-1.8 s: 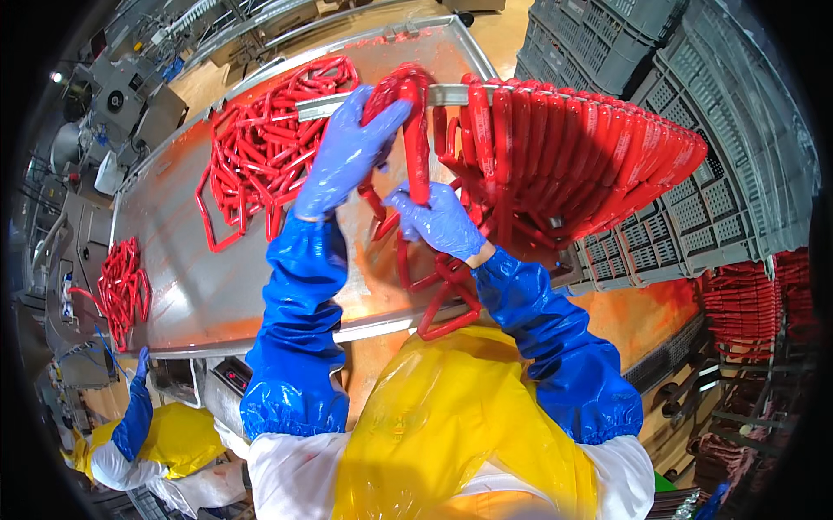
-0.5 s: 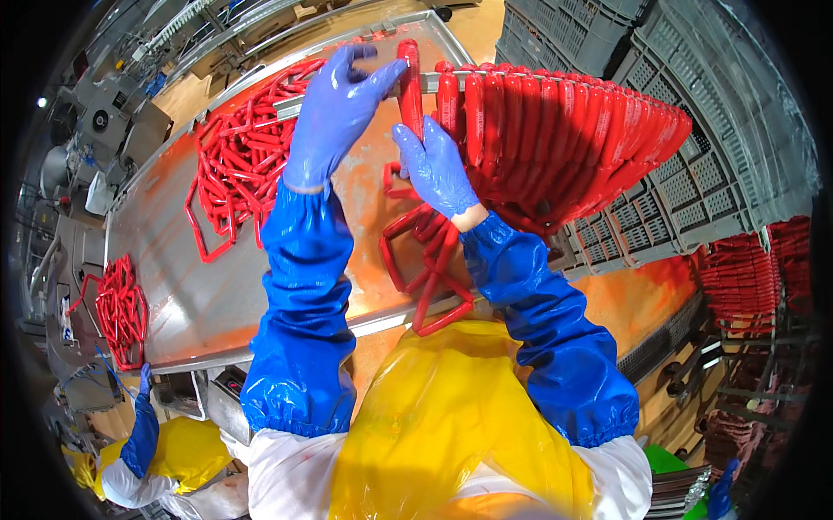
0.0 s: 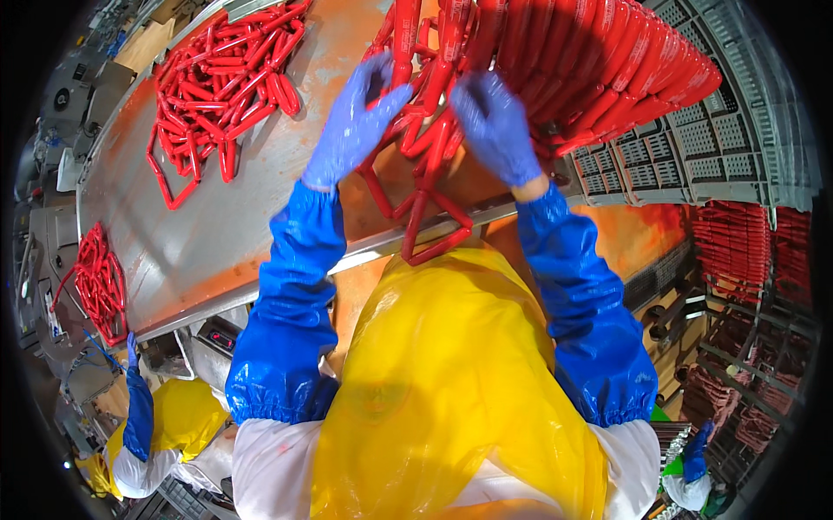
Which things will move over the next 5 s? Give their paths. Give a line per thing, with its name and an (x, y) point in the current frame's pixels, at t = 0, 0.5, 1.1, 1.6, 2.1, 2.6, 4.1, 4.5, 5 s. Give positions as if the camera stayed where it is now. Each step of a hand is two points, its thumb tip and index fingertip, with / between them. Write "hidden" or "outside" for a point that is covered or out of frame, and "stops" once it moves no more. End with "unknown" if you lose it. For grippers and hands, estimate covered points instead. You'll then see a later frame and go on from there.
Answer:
metal hanging rod: outside outside (610, 10) outside (626, 64) (727, 170) (725, 267) (730, 267) (745, 274)
chain of red sausages: (553, 71) (549, 57) (549, 66) (528, 30) (489, 80) (663, 160) (728, 275) (728, 270) (727, 266)
left hand: (407, 97)/(389, 67) (380, 86)/(382, 86) outside (177, 44)/(147, 40) outside outside (743, 206)/(740, 210) (730, 187)/(729, 187) (703, 162)/(708, 154)
right hand: (452, 97)/(460, 92) (448, 130)/(443, 111) (702, 107)/(705, 105) (702, 57)/(690, 48) (673, 160)/(668, 160) (717, 246)/(715, 243) (732, 362)/(731, 364) (725, 362)/(724, 358) (741, 326)/(740, 327)

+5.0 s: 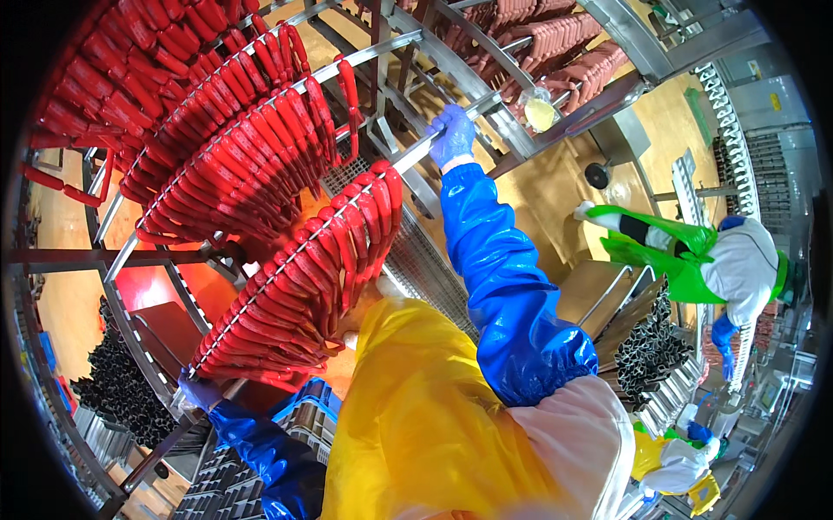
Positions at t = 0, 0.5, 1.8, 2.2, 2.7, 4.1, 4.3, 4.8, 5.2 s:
metal hanging rod: (297, 253) (324, 264) hidden hidden hidden hidden hidden hidden hidden
chain of red sausages: (306, 283) (319, 236) hidden hidden hidden hidden hidden hidden hidden
metal hanging rod: hidden hidden hidden hidden hidden (96, 403) hidden outside outside
left hand: (199, 375)/(185, 372) (202, 380)/(187, 376) (401, 452)/(406, 447) (450, 495)/(449, 490) (486, 472)/(480, 469) (378, 483)/(380, 478) (387, 497)/(388, 493) outside outside
right hand: (445, 102)/(448, 107) (467, 111)/(463, 117) (395, 215)/(386, 212) (378, 464)/(378, 463) (476, 497)/(474, 490) (88, 421)/(85, 413) unknown

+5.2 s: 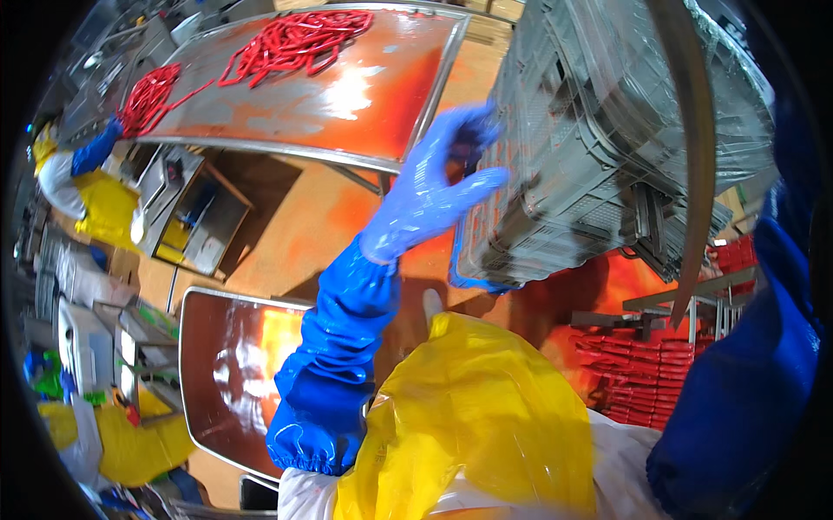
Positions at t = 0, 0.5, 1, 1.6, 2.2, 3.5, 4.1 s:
metal hanging rod: (568, 57) (389, 21) (399, 31) (399, 14) (346, 10) stops
left hand: (495, 168)/(481, 113) outside (294, 5)/(308, 7) outside (383, 26)/(401, 21) (280, 68)/(275, 68) (285, 87)/(279, 80)

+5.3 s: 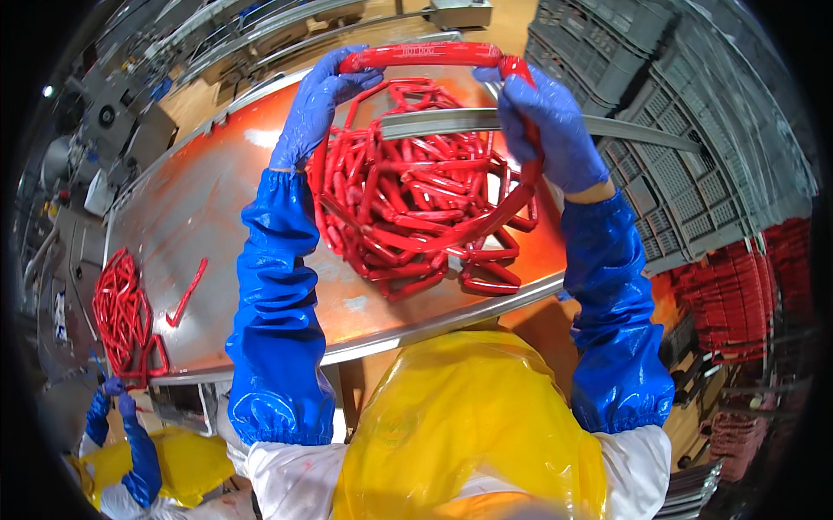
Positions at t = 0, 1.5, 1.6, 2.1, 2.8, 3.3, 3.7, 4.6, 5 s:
metal hanging rod: (573, 123) (546, 122) (550, 118) (553, 107) stops
chain of red sausages: (416, 188) (477, 175) (469, 171) (514, 173) (477, 159) (478, 164) (482, 163) (445, 173) (446, 179)
left hand: (360, 75)/(368, 53) (368, 120)/(385, 113) (350, 91)/(368, 90) (564, 48)/(566, 60) (534, 215)/(525, 207) (520, 222)/(510, 216) (541, 225)/(531, 216) (524, 227)/(519, 217) (349, 89)/(348, 92)
right hand: (513, 83)/(480, 82) (605, 132)/(606, 111) (606, 129)/(607, 110) (564, 139)/(569, 118) (674, 138)/(677, 136) (693, 149)/(698, 155) (677, 148)/(674, 149) (580, 196)/(574, 187) (556, 124)/(553, 115)

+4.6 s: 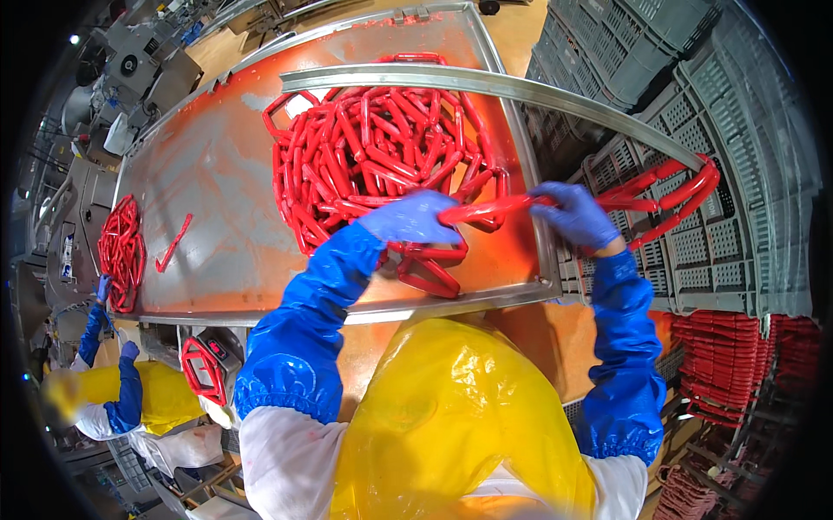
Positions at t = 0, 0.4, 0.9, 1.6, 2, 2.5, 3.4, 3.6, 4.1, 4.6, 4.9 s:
chain of red sausages: (377, 162) (373, 170) (449, 185) (411, 172) (420, 171) (397, 172) (414, 182) (438, 174) (455, 155) (411, 162) (425, 164)
left hand: (453, 235)/(455, 221) (273, 79)/(280, 79) (550, 27)/(543, 26) (522, 212)/(517, 211) (523, 246)/(517, 235) (489, 242)/(487, 232) (353, 37)/(345, 35) (490, 19)/(483, 15) (583, 170)/(590, 157) (488, 244)/(485, 235) (527, 295)/(521, 281)
right hand: (533, 210)/(530, 197) (524, 116)/(528, 105) (482, 160)/(494, 131) (709, 144)/(714, 162) (686, 182)/(676, 179) (574, 221)/(591, 197) (518, 128)/(529, 113) (524, 165)/(539, 144) (585, 164)/(590, 159) (687, 112)/(689, 111) (685, 102)/(689, 103)

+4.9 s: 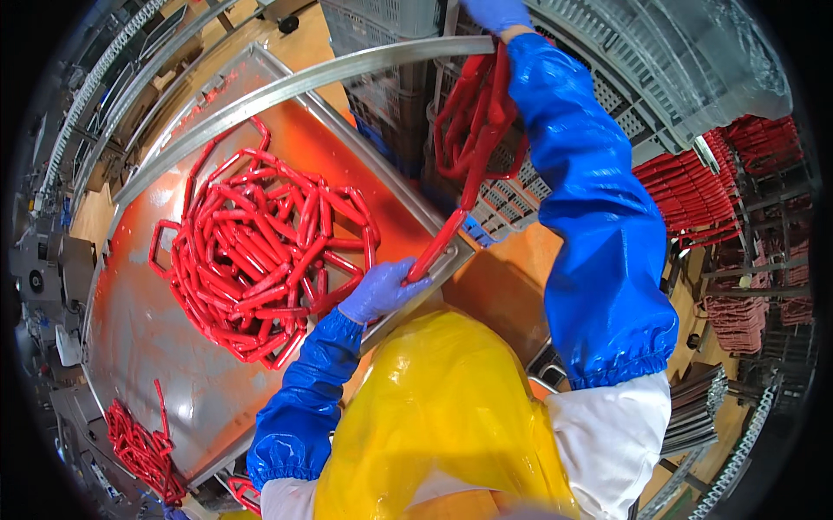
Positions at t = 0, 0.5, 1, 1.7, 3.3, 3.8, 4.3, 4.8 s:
chain of red sausages: (254, 253) (232, 262) (233, 282) (246, 255) (250, 275) (277, 274) (256, 264) (238, 276)
left hand: (426, 284)/(416, 273) (319, 268)/(317, 256) (95, 193)/(96, 191) (387, 176)/(392, 149) (152, 244)/(156, 242) (200, 91)/(208, 81) (440, 225)/(443, 202) (381, 252)/(377, 237)
right hand: outside (442, 186)/(444, 172) (315, 144)/(321, 128) (378, 160)/(379, 147) (404, 186)/(404, 168) (403, 187)/(405, 159) (457, 72)/(459, 57) (384, 250)/(364, 217)

